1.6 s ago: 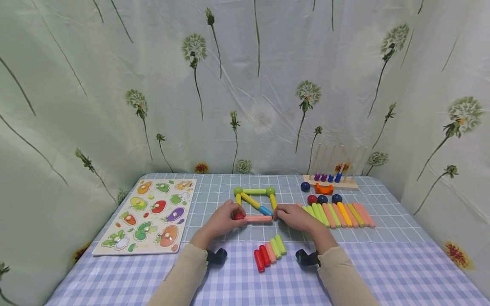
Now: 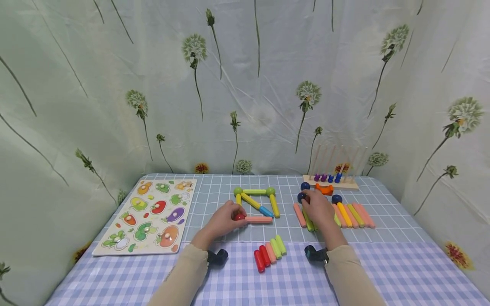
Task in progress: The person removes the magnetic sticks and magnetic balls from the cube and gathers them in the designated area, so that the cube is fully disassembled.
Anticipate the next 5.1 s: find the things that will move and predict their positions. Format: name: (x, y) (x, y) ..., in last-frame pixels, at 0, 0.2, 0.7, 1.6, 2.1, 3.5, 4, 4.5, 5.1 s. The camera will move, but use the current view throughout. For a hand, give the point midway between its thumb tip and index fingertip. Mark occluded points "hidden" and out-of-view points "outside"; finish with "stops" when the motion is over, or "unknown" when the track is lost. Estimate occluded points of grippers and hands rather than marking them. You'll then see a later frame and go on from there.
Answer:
long yellow magnetic stick: (275, 206) (275, 206) (274, 204) (278, 205) (287, 213) (295, 213) stops
long pink magnetic stick: (259, 219) (259, 219) (259, 219) (259, 219) (259, 219) (259, 222) (258, 218) (258, 223) (287, 210)
right hand: (300, 198) (288, 199) (271, 218) (275, 209) (281, 219) (264, 227) (258, 220) (258, 224) (281, 203)

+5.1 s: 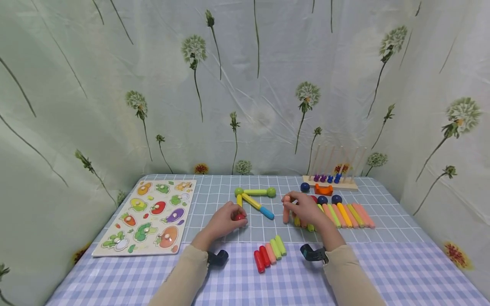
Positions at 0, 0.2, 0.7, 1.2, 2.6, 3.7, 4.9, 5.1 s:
long pink magnetic stick: (286, 210) (291, 213) (290, 216) (297, 217) hidden hidden hidden hidden
short blue magnetic stick: (267, 212) (267, 212) (267, 212) (267, 212) (268, 207) (277, 222) (284, 240) (284, 240)
right hand: (281, 204) (284, 203) (283, 209) (288, 215) (265, 211) (272, 227) (260, 204) (256, 209)

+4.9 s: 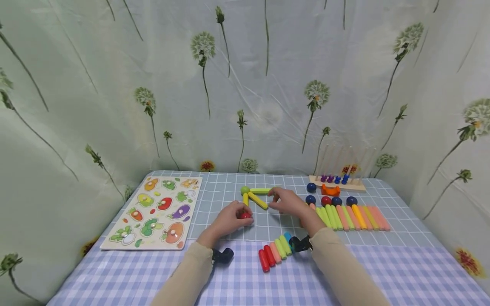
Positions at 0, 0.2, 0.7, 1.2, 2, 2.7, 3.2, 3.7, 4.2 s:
long yellow magnetic stick: (258, 201) (258, 200) (258, 197) (260, 201) (295, 209) (297, 216) stops
green magnetic ball: (277, 191) (277, 191) (277, 191) (277, 191) (277, 191) (277, 191) (282, 194) (280, 207) (279, 210)
long light green magnetic stick: (260, 190) (260, 190) (260, 190) (260, 190) (260, 190) (260, 190) (265, 193) (265, 198) (265, 200)
right hand: (266, 203) (261, 208) (258, 201) (257, 205) (289, 200) (289, 208) (284, 200) (275, 210) (273, 213)

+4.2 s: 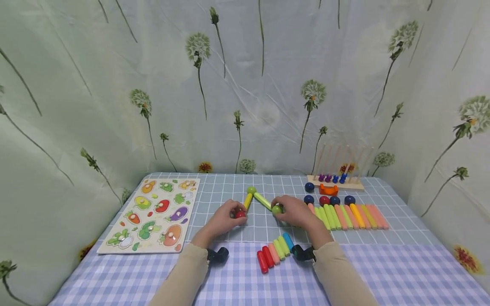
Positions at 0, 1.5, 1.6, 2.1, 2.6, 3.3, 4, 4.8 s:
green magnetic ball: (277, 210) (312, 193) stops
long light green magnetic stick: (263, 201) (263, 201) (263, 201) (262, 201) (266, 205) (268, 203) (284, 210) (285, 217)
green magnetic ball: (251, 190) (252, 190) (251, 190) (252, 191) (260, 194) (259, 194) (258, 194) (273, 206)
long yellow magnetic stick: (248, 201) (247, 201) (248, 201) (248, 202) (253, 205) (252, 205) (252, 204) (257, 211)
right hand: (271, 213) (312, 189) (305, 188) (269, 206) (266, 218) (268, 208) (278, 218) (278, 211)

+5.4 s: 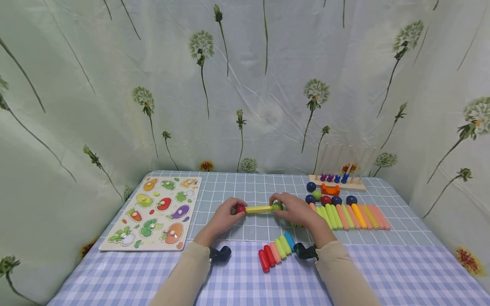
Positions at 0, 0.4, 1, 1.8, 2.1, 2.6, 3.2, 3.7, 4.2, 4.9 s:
green magnetic ball: (277, 207) (279, 205) (306, 191) (319, 198) stops
right hand: (269, 211) (272, 209) (301, 192) (315, 198) (315, 198) (305, 195) (267, 215) (267, 216) (261, 212) (263, 215)

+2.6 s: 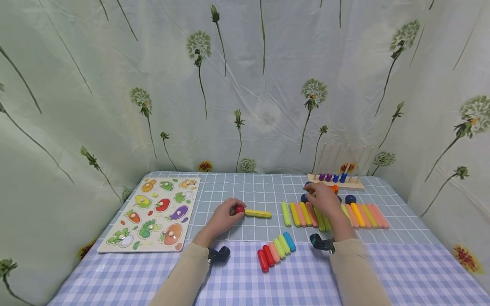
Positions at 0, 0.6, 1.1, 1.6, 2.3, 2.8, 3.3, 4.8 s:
long light green magnetic stick: (286, 214) (286, 214) (286, 214) (286, 214) (286, 214) (286, 219) (286, 223) (301, 205)
long yellow magnetic stick: (258, 213) (258, 214) (261, 212) (260, 209) (261, 215) (271, 213) (282, 213) (285, 211)
red magnetic ball: (240, 210) (239, 210) (241, 210) (243, 209) (244, 210) (244, 209) (244, 209) (277, 195)
left hand: (243, 212) (242, 211) (244, 212) (243, 211) (243, 211) (244, 211) (244, 211) (276, 194)
right hand: (303, 194) (265, 215) (265, 216) (259, 212) (262, 215) (265, 223) (277, 221) (279, 224)

